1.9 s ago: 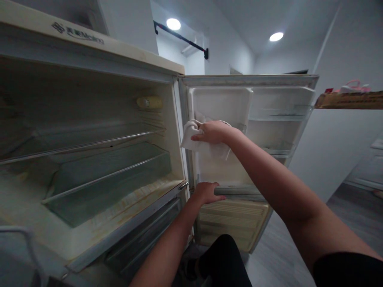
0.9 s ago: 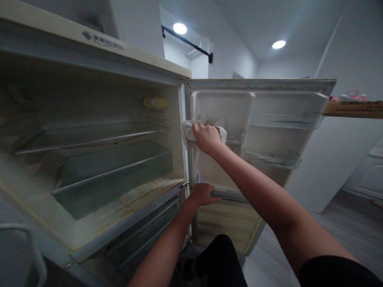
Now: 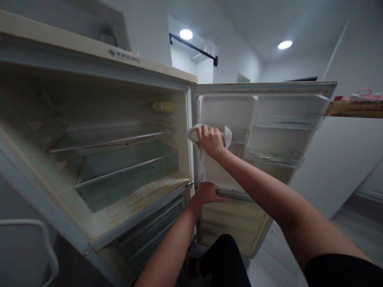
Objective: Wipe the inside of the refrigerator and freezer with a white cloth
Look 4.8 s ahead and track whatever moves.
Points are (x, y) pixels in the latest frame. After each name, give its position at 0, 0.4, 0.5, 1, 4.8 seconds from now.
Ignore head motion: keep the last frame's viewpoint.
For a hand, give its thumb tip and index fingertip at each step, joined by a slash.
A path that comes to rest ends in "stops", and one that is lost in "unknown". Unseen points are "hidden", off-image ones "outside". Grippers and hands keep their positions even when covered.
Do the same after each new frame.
white cloth: (206, 135) (225, 138) (231, 134) (208, 107) (262, 112)
left hand: (228, 200)/(216, 196) (228, 201)/(217, 193) (230, 200)/(219, 192) (229, 200)/(219, 192) (231, 191)/(221, 192)
right hand: (202, 133)/(200, 134) (229, 142)/(226, 136) (234, 137)/(233, 137) (208, 121)/(205, 111) (265, 111)/(273, 119)

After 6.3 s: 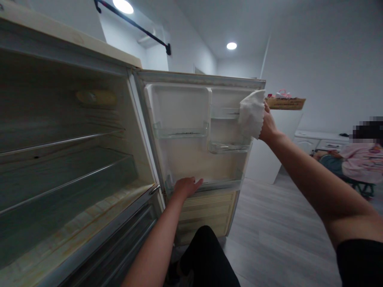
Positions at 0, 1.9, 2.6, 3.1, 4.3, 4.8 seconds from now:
white cloth: (252, 114) (216, 155) (243, 152) (241, 168) (214, 195) (200, 182)
left hand: (203, 180)/(194, 186) (199, 189)/(192, 190) (200, 188)/(192, 189) (200, 186)/(192, 188) (204, 205)/(206, 204) (211, 225)/(212, 216)
right hand: (246, 118)/(241, 116) (212, 165)/(207, 158) (240, 165)/(236, 162) (235, 172)/(228, 173) unknown

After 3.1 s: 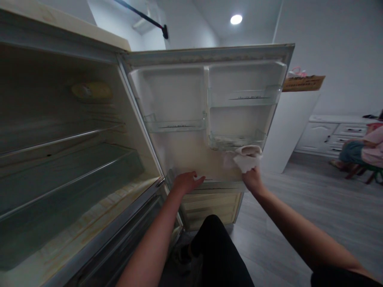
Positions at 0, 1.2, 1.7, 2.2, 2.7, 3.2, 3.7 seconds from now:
white cloth: (247, 158) (218, 187) (203, 174) (191, 163) (182, 142) (220, 161) (192, 161)
left hand: (204, 177)/(196, 179) (208, 197)/(210, 196) (215, 218)/(216, 209) (185, 195)/(180, 183) stops

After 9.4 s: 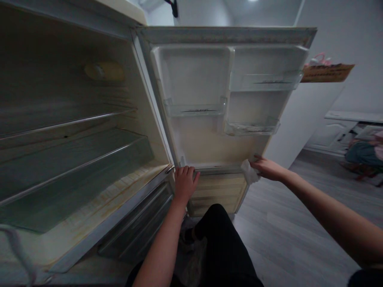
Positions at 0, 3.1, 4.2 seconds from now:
white cloth: hidden (165, 271) (196, 226)
white refrigerator door with clear shelves: (224, 105) (117, 113) (60, 108)
left hand: (199, 173)/(195, 172) outside outside

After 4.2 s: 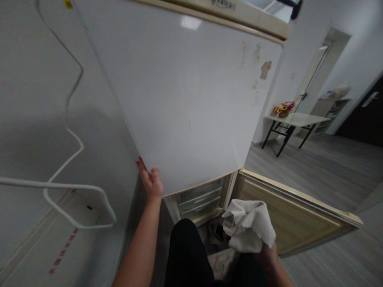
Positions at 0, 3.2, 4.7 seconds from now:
white cloth: (249, 225) (248, 247) (228, 242)
white refrigerator door with clear shelves: (191, 100) (187, 137) (187, 137)
white freezer drawer: (199, 194) hidden (209, 206)
right hand: (255, 228)/(252, 225) (251, 245)/(249, 241) (231, 238)/(226, 234)

